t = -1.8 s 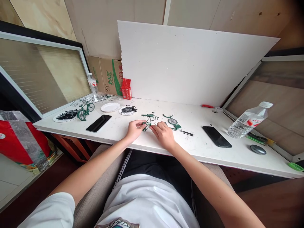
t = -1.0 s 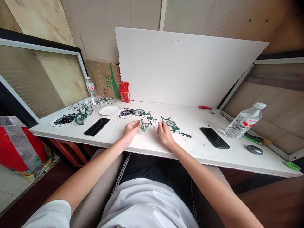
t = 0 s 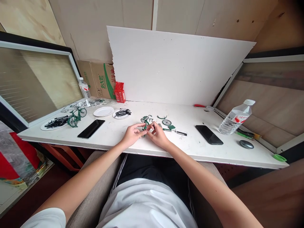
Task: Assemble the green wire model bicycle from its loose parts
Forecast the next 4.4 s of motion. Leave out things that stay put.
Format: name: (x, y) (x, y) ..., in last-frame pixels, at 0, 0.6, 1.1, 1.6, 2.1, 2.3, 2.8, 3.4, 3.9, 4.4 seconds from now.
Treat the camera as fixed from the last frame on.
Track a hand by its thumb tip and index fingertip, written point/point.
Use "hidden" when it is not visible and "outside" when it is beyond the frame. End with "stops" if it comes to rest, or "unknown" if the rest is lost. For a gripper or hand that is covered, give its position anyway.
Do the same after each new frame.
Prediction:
left hand: (148, 132)/(146, 124) (144, 128)/(142, 123) (142, 126)/(139, 123) (143, 127)/(140, 124) (143, 127)/(140, 124) (144, 128)/(141, 126) (145, 130)/(140, 128) stops
right hand: (147, 131)/(153, 130) (154, 123)/(152, 128) (148, 126)/(146, 126) (148, 126)/(146, 126) (149, 125)/(147, 130) (150, 124)/(149, 131) (149, 126)/(151, 131) stops

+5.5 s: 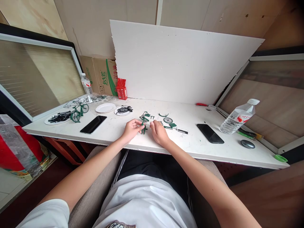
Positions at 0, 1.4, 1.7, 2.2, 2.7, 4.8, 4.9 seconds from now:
small black-handled screwdriver: (149, 125) (151, 126) (150, 123) (149, 128) (151, 127) (153, 131) (153, 131)
right hand: (151, 123)/(151, 128) (150, 125)/(151, 127) (151, 123)/(151, 126) (146, 128)/(147, 130) (148, 126)/(149, 129) (165, 125)/(159, 124) (165, 124)/(159, 124)

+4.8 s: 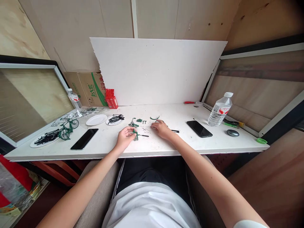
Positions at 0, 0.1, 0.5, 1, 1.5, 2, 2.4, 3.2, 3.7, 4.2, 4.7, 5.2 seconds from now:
right hand: (156, 127)/(151, 127) (156, 127)/(151, 128) (154, 128)/(151, 125) (154, 128)/(151, 126) (143, 131)/(140, 131) (141, 133)/(138, 133) (141, 132)/(138, 133) (140, 134)/(139, 129) (155, 126)/(154, 120) (164, 123)/(160, 120) (164, 119)/(162, 118) (168, 119)/(167, 118)

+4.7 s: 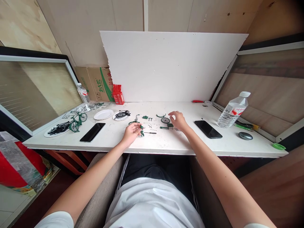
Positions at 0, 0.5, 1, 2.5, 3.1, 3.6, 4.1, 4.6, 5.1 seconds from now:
curved green model mudguard: (161, 117) (161, 117) (161, 117) (161, 117) (161, 117) (161, 116) (163, 115) (165, 114) (157, 126)
right hand: (172, 117)/(168, 116) (175, 118)/(174, 117) (172, 124)/(173, 122) (172, 123)/(172, 122) (167, 120)/(163, 115) (162, 116)/(162, 118) (167, 115)/(164, 115) (169, 114)/(165, 112) (159, 122)/(155, 122)

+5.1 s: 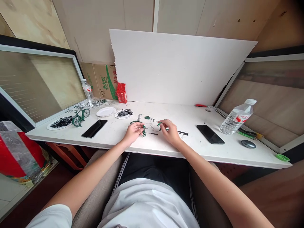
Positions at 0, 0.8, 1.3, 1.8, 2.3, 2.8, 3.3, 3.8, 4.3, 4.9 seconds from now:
curved green model mudguard: (160, 127) (155, 134) (154, 133) (152, 132) (149, 129) (149, 131) (149, 131) (153, 136) (152, 135) (155, 138)
right hand: (161, 124)/(158, 123) (157, 135)/(152, 134) (154, 133)/(151, 132) (153, 132)/(150, 132) (156, 131)/(149, 130) (156, 134)/(150, 133) (154, 134)/(148, 131) (154, 131)/(153, 132) (152, 131)/(151, 132) (153, 129)/(149, 131)

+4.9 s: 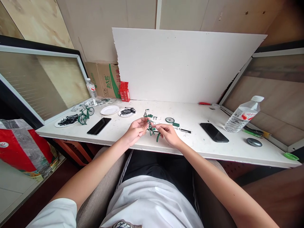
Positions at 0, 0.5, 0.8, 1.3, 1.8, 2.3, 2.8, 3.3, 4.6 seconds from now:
partly assembled green model bicycle frame: (150, 125) (150, 125) (151, 127) (152, 128) stops
left hand: (150, 126)/(150, 120) (150, 126)/(150, 121) (152, 128)/(152, 123) (153, 130)/(153, 125) (154, 133)/(154, 127) (156, 135)/(155, 134) (157, 134)/(156, 137) (155, 134)/(155, 136) (153, 132)/(154, 135)
right hand: (156, 126)/(152, 129) (155, 131)/(152, 131) (155, 129)/(153, 133) (155, 130)/(153, 134) (154, 130)/(155, 135) (157, 130)/(158, 133) (160, 132)/(158, 133) (161, 130)/(158, 131) (161, 126)/(156, 129)

